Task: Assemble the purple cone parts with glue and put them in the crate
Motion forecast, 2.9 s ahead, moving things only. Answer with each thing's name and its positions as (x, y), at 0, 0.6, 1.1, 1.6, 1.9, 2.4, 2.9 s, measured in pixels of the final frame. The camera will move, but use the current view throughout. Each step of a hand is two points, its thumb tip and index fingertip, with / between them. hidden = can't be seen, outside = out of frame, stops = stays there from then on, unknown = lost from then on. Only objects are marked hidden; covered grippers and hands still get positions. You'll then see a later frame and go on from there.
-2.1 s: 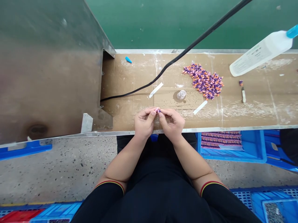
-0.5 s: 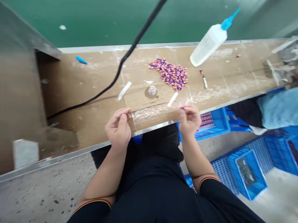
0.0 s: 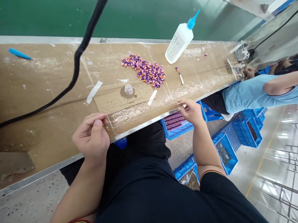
purple cone part with pink piece: (180, 104) (173, 99) (195, 107) (186, 121) hidden hidden hidden
right hand: (181, 106)/(178, 106) (175, 101)/(175, 94) (194, 107)/(195, 106) (185, 123)/(184, 122) (183, 124)/(184, 123) stops

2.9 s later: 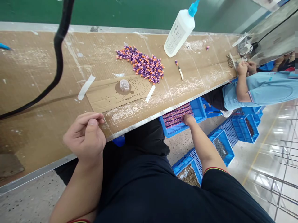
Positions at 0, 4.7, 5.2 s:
purple and orange cone part: hidden (118, 53) (123, 79)
left hand: (98, 119)/(98, 114) (27, 186)/(18, 193) (108, 112)/(113, 108)
right hand: (179, 121)/(182, 120) (118, 59)/(119, 60) (123, 80)/(123, 82)

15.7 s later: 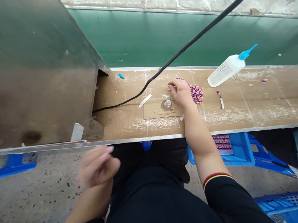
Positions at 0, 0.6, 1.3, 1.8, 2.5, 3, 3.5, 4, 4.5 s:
purple and orange cone part: (169, 89) (169, 100) (163, 98) (149, 119) (146, 120) (146, 119) (147, 119) (150, 118) (150, 118)
left hand: (119, 145)/(116, 146) (147, 118)/(149, 112) (146, 116)/(147, 113) (144, 118)/(147, 115) (141, 117)/(146, 118) (143, 117)/(147, 118) (145, 119)/(148, 119) (147, 121)/(151, 117) (147, 121)/(150, 117)
right hand: (169, 86)/(166, 87) (170, 100)/(169, 103) (162, 100)/(161, 100) (149, 120)/(148, 118) (147, 121)/(146, 121) (147, 121)/(146, 121) (147, 121)/(147, 122) (150, 119)/(149, 119) (151, 120)/(150, 119)

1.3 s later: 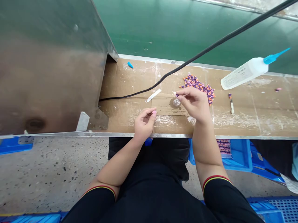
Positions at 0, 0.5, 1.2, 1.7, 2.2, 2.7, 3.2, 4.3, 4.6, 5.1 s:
purple and orange cone part: (177, 95) (160, 115) (156, 116) (156, 115) (157, 116) (160, 115) (161, 115) (182, 123) (198, 126) (222, 152)
small pink piece: (155, 112) (156, 113) (154, 114) (155, 114) (156, 114) (160, 113) (161, 113) (180, 122) (195, 125) hidden
left hand: (156, 112)/(156, 109) (154, 114)/(156, 111) (152, 113)/(154, 114) (153, 113)/(155, 114) (155, 115)/(158, 116) (157, 117)/(161, 113) (158, 118)/(161, 114) (151, 115)/(157, 115) (154, 115)/(157, 115) (158, 116)/(160, 115)
right hand: (177, 97)/(175, 97) (160, 117)/(158, 114) (157, 118)/(155, 117) (157, 117)/(155, 117) (157, 117)/(156, 118) (160, 116)/(159, 115) (161, 116)/(159, 116) (184, 124)/(181, 119) (198, 127)/(197, 125) (220, 153)/(219, 152)

